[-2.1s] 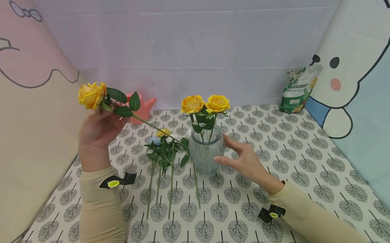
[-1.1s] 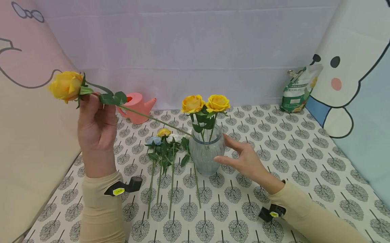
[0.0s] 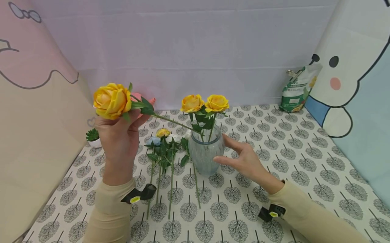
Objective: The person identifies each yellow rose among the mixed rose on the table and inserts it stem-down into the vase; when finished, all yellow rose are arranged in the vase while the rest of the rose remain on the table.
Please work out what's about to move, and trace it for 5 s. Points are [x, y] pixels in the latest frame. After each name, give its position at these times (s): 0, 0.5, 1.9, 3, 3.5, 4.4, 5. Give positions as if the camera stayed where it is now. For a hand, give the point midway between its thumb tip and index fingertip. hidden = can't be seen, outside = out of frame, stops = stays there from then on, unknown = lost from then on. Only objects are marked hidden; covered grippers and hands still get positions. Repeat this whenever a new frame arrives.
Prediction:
yellow rose: [113, 101] [136, 100] [167, 102] [181, 105] [185, 107] [189, 107] [189, 107]
left hand: [129, 101] [148, 103] [175, 107] [186, 113] [190, 114] [191, 117] [176, 110]

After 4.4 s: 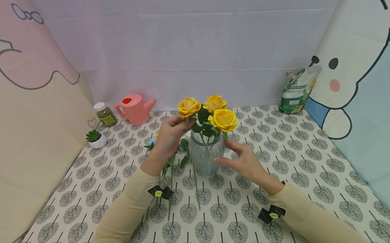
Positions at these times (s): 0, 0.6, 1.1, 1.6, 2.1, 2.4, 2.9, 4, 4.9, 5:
yellow rose: [165, 134] [165, 134] [165, 134] [165, 134] [167, 134] [167, 134] [165, 135] [165, 128] [153, 111] [151, 108]
left hand: [191, 118] [176, 111] [160, 113] [163, 138] [160, 140] [161, 139] [160, 139] [162, 136] [151, 118] [148, 116]

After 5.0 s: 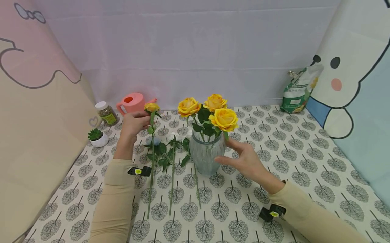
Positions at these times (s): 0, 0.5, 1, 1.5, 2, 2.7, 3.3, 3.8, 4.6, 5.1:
yellow rose: [152, 107] [136, 95] [107, 87] [94, 87] [54, 90] [99, 91] [107, 96] [126, 96] [141, 95] [147, 96]
left hand: [149, 115] [138, 106] [118, 94] [107, 93] [78, 95] [117, 98] [125, 99] [142, 100] [153, 101] [158, 103]

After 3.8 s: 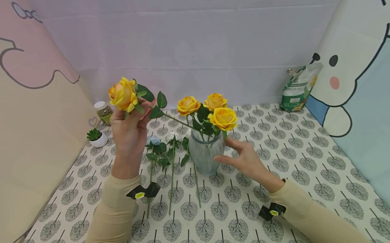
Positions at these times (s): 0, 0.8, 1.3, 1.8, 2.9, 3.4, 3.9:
yellow rose: [124, 95] [140, 95] [146, 95] [154, 97] [172, 101] [180, 105] [185, 106]
left hand: [140, 100] [151, 100] [157, 102] [164, 103] [181, 108] [185, 112] [188, 115]

